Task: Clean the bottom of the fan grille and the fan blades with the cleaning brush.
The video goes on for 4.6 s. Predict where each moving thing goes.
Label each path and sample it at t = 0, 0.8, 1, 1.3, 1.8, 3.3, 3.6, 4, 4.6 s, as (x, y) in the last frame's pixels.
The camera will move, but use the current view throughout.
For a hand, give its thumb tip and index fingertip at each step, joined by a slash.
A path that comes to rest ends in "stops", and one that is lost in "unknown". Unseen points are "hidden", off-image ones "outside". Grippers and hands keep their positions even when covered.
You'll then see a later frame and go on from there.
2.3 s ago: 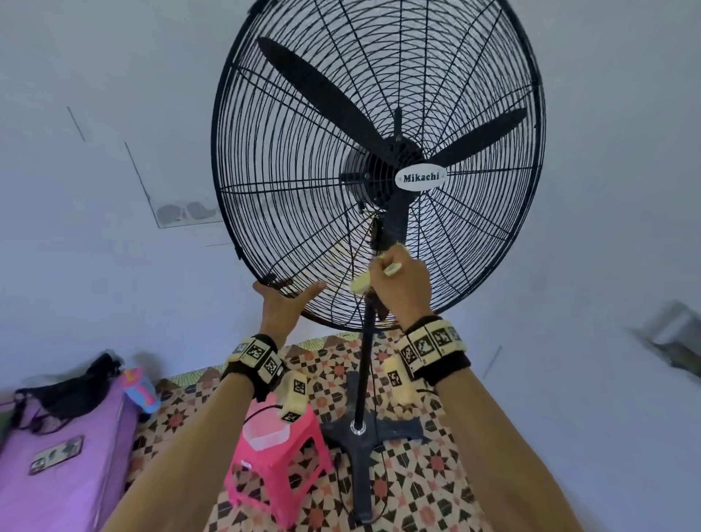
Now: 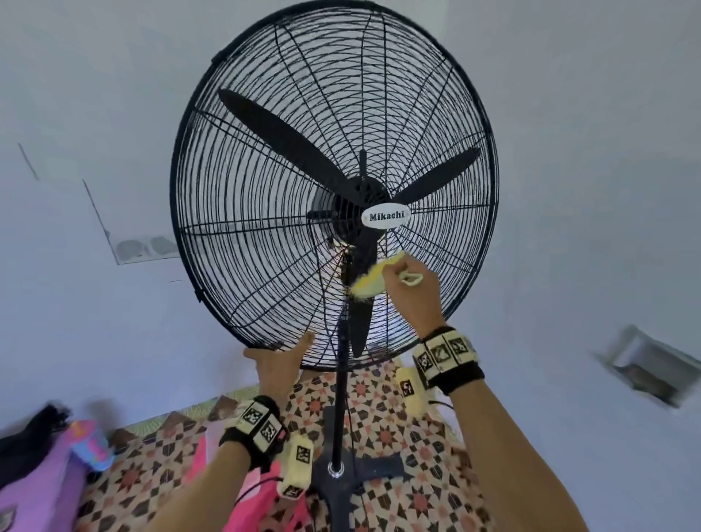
yellow cleaning brush: (376, 279) (379, 272) (362, 237) (377, 252) (380, 233) (371, 276) (376, 272) (366, 294) (359, 317)
left hand: (312, 330)/(253, 346) (309, 330)/(239, 344) (304, 329)/(236, 349) (308, 319)/(235, 340) (311, 324)/(238, 346) (309, 329)/(262, 340) (297, 326)/(245, 356) (303, 324)/(244, 352) (309, 339)/(259, 335)
right hand: (389, 268)/(394, 281) (393, 253)/(397, 264) (370, 236)/(378, 249) (388, 241)/(395, 253) (388, 242)/(404, 214) (387, 278)/(400, 253) (389, 280)/(404, 254) (376, 305)/(392, 275) (372, 322)/(389, 293)

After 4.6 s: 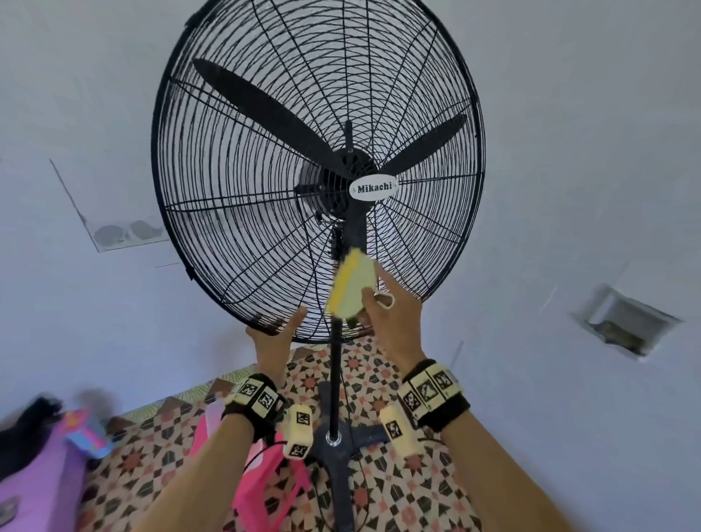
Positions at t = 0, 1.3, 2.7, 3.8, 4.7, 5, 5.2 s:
yellow cleaning brush: (353, 285) (341, 303) (326, 337) (338, 360) (329, 361) (380, 352) (324, 355)
left hand: (304, 311)/(253, 311) (301, 317)/(280, 323) (292, 315)/(280, 311) (288, 312)/(279, 311) (292, 314)/(278, 315) (303, 319)/(291, 323) (309, 327)/(299, 343)
right hand: (366, 289)/(380, 260) (354, 314)/(368, 285) (332, 356)/(356, 329) (326, 373)/(314, 386) (319, 379)/(309, 383) (366, 368)/(362, 379) (319, 379)/(321, 393)

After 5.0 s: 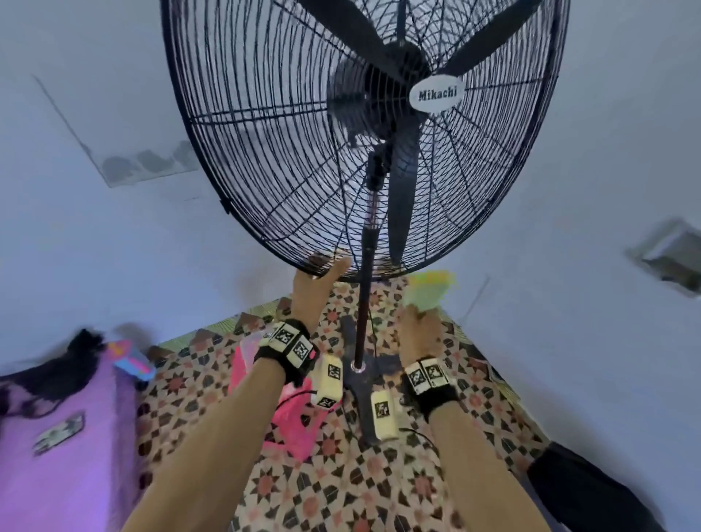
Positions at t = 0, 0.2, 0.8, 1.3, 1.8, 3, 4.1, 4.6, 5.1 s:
yellow cleaning brush: (426, 291) (367, 294) (413, 292) (416, 293) (427, 286) (409, 279) (416, 261) (398, 241) (410, 238)
left hand: (347, 257)/(329, 261) (352, 266)/(340, 282) (348, 268)/(341, 270) (349, 258)/(335, 261) (357, 259)/(329, 251) (347, 259)/(335, 261) (357, 245)/(306, 267) (374, 261)/(327, 277) (379, 253)/(316, 279)
right hand: (411, 307)/(408, 318) (363, 319)/(366, 332) (404, 308)/(404, 310) (403, 305)/(395, 313) (413, 305)/(426, 296) (415, 294)/(411, 285) (418, 270)/(417, 256) (404, 253)/(404, 226) (414, 247)/(424, 212)

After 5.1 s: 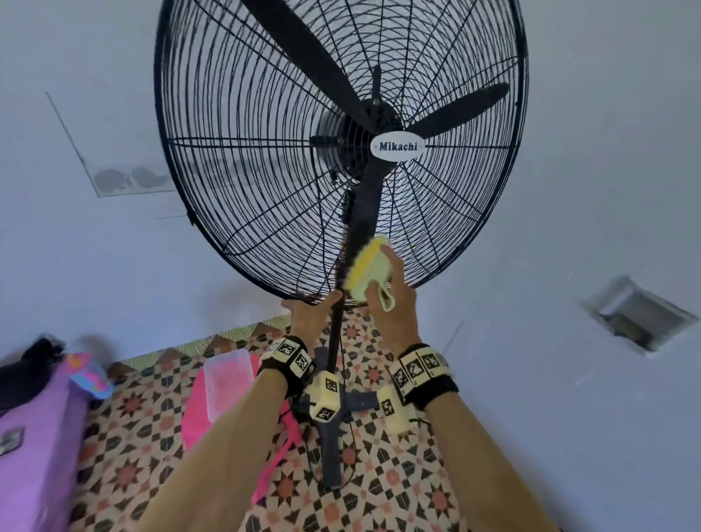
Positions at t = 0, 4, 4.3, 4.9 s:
yellow cleaning brush: (368, 270) (367, 157) (389, 160) (401, 150)
left hand: (343, 283)/(283, 303) (335, 301)/(340, 305) (342, 296)/(340, 301) unknown
right hand: (372, 279)/(382, 247) (379, 168)/(397, 141) (398, 168)/(401, 144) unknown

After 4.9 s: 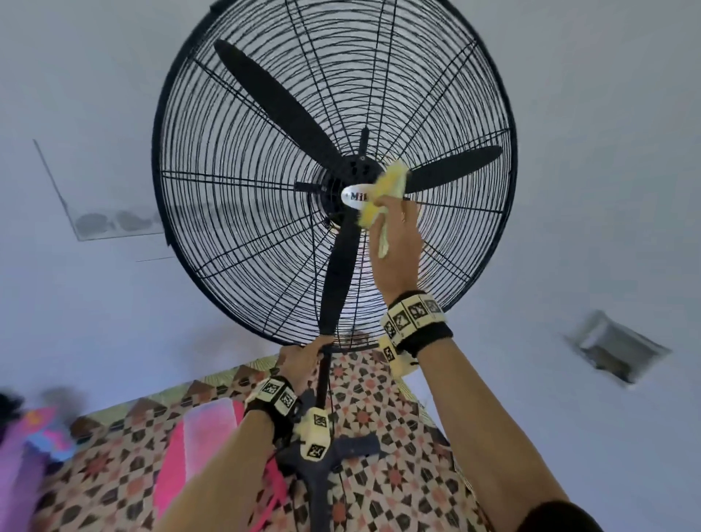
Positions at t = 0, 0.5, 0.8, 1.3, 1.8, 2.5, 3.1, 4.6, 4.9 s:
yellow cleaning brush: (389, 205) (399, 198) (397, 201) (399, 202) (376, 239) (372, 238) (371, 281) (360, 326) (362, 309)

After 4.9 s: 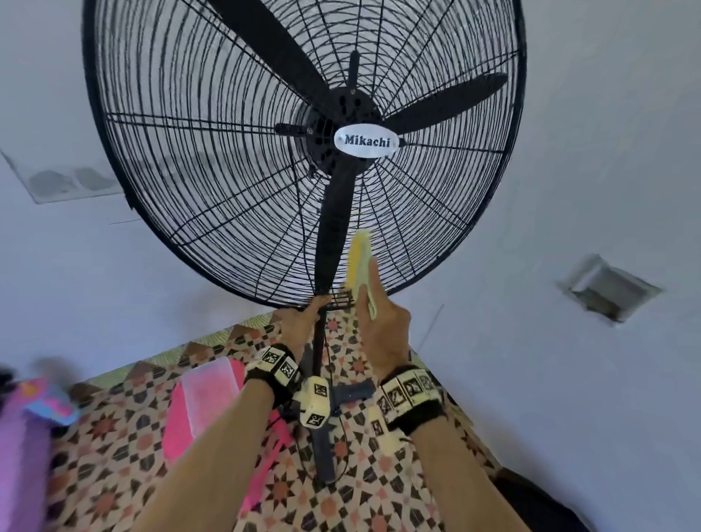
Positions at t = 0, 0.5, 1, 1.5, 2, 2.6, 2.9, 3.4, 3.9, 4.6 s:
yellow cleaning brush: (359, 264) (353, 274) (348, 304) (350, 316) (337, 330) (345, 329) (353, 327) (353, 329) (345, 327) (407, 319)
left hand: (328, 299)/(299, 305) (336, 289)/(287, 313) (330, 294)/(299, 312) (331, 291)/(283, 312) (328, 296)/(317, 317) (329, 293)/(300, 314) (330, 289)/(296, 306) (329, 292)/(298, 304) (323, 294)/(295, 307) (316, 308)/(310, 314)
right hand: (365, 289)/(380, 257) (358, 299)/(372, 268) (352, 329)/(365, 300) (349, 345)/(360, 322) (336, 351)/(337, 358) (348, 347)/(343, 348) (350, 341)/(344, 352) (350, 340)/(343, 350) (344, 339)/(338, 350) (397, 334)/(410, 323)

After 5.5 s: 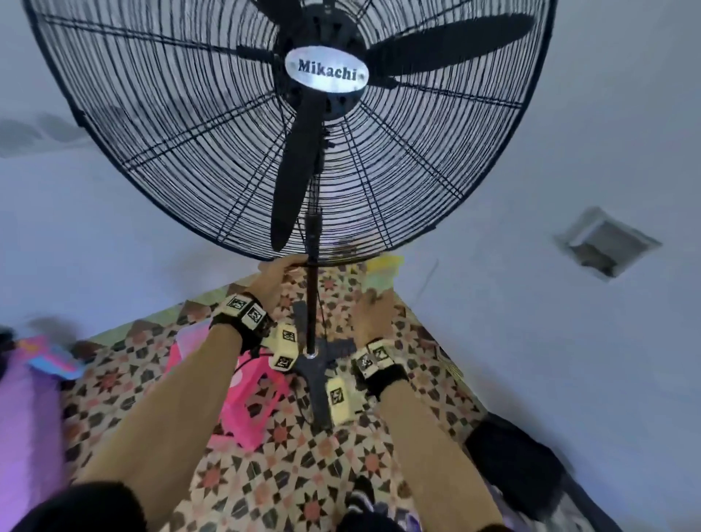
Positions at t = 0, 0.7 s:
yellow cleaning brush: (381, 273) (369, 259)
left hand: (306, 257)/(310, 267) (317, 249)/(303, 263)
right hand: (371, 288)/(379, 286) (349, 279)/(371, 268)

